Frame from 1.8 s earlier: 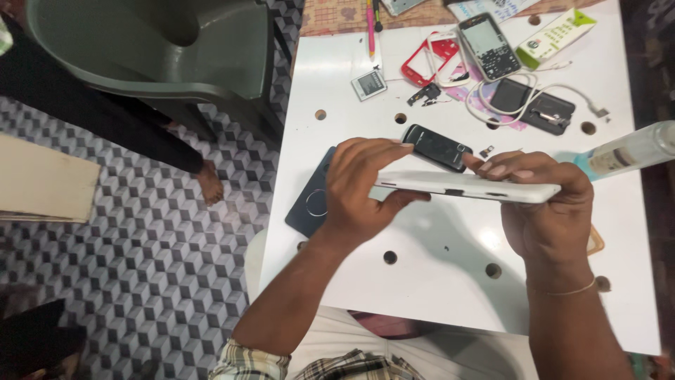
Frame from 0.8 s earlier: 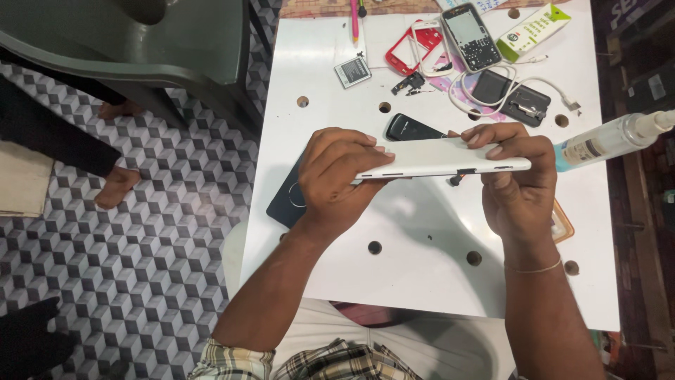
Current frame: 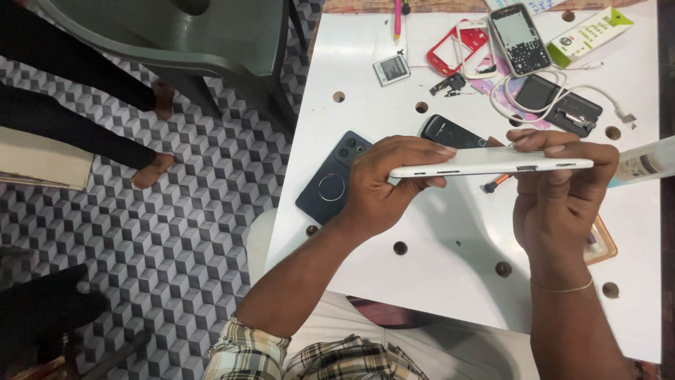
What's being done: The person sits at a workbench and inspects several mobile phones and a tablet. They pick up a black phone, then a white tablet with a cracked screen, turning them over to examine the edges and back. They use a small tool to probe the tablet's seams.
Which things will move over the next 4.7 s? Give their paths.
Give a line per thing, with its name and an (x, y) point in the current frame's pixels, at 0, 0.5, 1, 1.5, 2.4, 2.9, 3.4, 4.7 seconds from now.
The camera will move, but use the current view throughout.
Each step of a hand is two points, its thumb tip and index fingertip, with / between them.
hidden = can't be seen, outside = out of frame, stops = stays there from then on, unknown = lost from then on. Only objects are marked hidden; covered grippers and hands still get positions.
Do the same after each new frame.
white Samsung tablet with cracked screen: (488, 163) (477, 165) (476, 167) (481, 176) (475, 173) (478, 167) (471, 165) (463, 188)
left hand: (443, 181)/(441, 157) (440, 178)/(430, 148) (432, 163)/(416, 149) (432, 169)/(416, 160) (420, 167)/(412, 162) (432, 163)/(416, 153) (436, 161)/(418, 146) (448, 197)/(448, 179)
right hand: (548, 167)/(560, 150) (500, 164)/(542, 162) (501, 168)/(542, 170) (512, 171)/(556, 177) (497, 168)/(543, 173) (494, 168)/(543, 171) (491, 170)/(538, 168) (465, 192)/(473, 182)

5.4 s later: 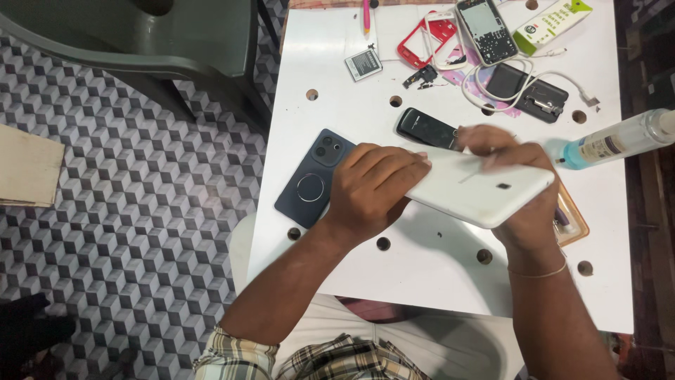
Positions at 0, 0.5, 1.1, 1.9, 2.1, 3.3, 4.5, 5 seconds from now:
white Samsung tablet with cracked screen: (464, 185) (445, 175) (429, 148) (445, 150) (456, 115) (455, 147) (354, 134) (375, 140)
left hand: (420, 174)/(423, 163) (415, 165)/(409, 147) (378, 157)/(346, 163) (389, 145)/(366, 144) (427, 168)/(414, 145) (427, 178)/(437, 155) (369, 133)/(376, 147) (385, 133)/(413, 128)
right hand: (481, 185)/(496, 174) (459, 181)/(481, 187) (475, 170)/(485, 179) (504, 151)/(558, 129) (495, 141)/(485, 131) (471, 172)/(533, 116) (548, 153)/(552, 144) (531, 190)/(542, 183)

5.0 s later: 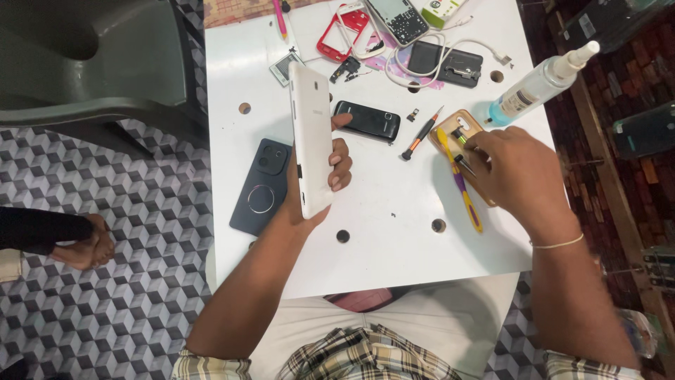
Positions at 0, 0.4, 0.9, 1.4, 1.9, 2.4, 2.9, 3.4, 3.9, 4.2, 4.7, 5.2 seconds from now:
white Samsung tablet with cracked screen: (311, 139) (324, 157) (348, 174) (354, 175) (363, 172) (363, 172) (368, 173) (377, 167) (369, 160) stops
small metal pry tool: hidden hidden hidden hidden hidden (462, 122) (439, 128) (409, 146) (409, 148) (408, 145) stops
left hand: (318, 131)/(346, 120) (332, 142)/(345, 153) (350, 148)/(361, 162) (350, 148)/(364, 161) (356, 150)/(371, 162) (354, 147)/(371, 159) (357, 149)/(372, 158) (351, 156)/(359, 159) (343, 156)/(344, 156) (342, 157)/(340, 156) stops
right hand: (468, 160)/(476, 152) (473, 152)/(481, 148) (470, 161)/(484, 152) (497, 165)/(500, 150) (502, 157)/(511, 161) (471, 131)/(471, 124) (447, 134)/(449, 128) (416, 146)/(415, 149) stops

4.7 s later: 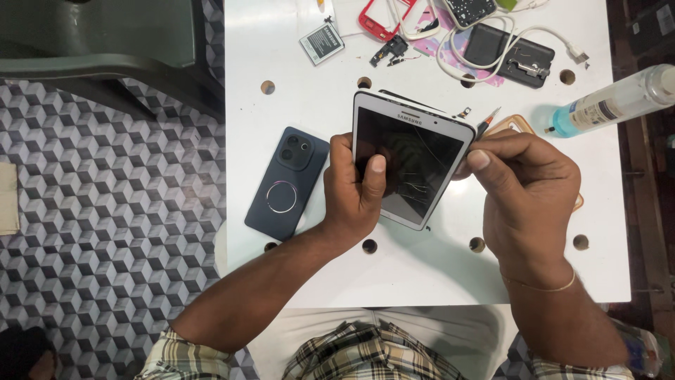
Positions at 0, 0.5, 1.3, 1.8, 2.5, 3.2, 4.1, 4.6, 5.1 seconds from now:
white Samsung tablet with cracked screen: (409, 159) (411, 160) (412, 160) (409, 156) (411, 157) (409, 160) (409, 164) (395, 162) (354, 146)
small metal pry tool: (468, 154) (470, 151) (477, 154) (471, 149) (477, 154) (470, 149) (464, 146) (448, 145) hidden
left hand: (380, 162)/(372, 156) (383, 162)/(372, 154) (384, 164)/(370, 154) (382, 161)/(367, 151) (385, 164)/(368, 151) (384, 158)/(375, 152) (383, 156)/(379, 152) (374, 148)/(375, 149) (339, 115)/(355, 135)
right hand: (476, 156)/(475, 159) (472, 156)/(472, 157) (482, 152)/(477, 155) (477, 151)/(475, 155) (479, 154)/(479, 157) (476, 153)/(466, 141) (469, 152)/(466, 140) (459, 147)/(452, 136) outside

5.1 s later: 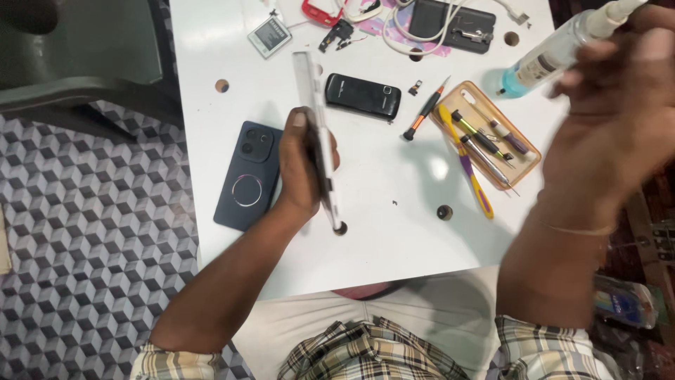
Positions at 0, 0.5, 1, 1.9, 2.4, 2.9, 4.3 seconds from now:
white Samsung tablet with cracked screen: (319, 142) (331, 148) (334, 149) (348, 143) (345, 145) (335, 138) (350, 169)
yellow and purple toothbrush: (466, 163) (466, 163) (466, 163) (466, 163) (466, 163) (466, 163) (400, 181)
small metal pry tool: hidden hidden hidden (382, 142) (397, 144) (483, 117) hidden
left hand: (300, 115)/(318, 132) (315, 128)/(335, 134) (318, 129)/(336, 138) (319, 133)/(326, 138) (317, 134)/(324, 138) (313, 127)/(324, 133) (358, 147)/(376, 171)
right hand: (638, 42)/(618, 34) (504, 162)/(505, 149) (486, 139)/(494, 139) (389, 141)/(385, 139) (409, 138)/(403, 149) (490, 118)/(488, 110) (395, 200)/(399, 180)

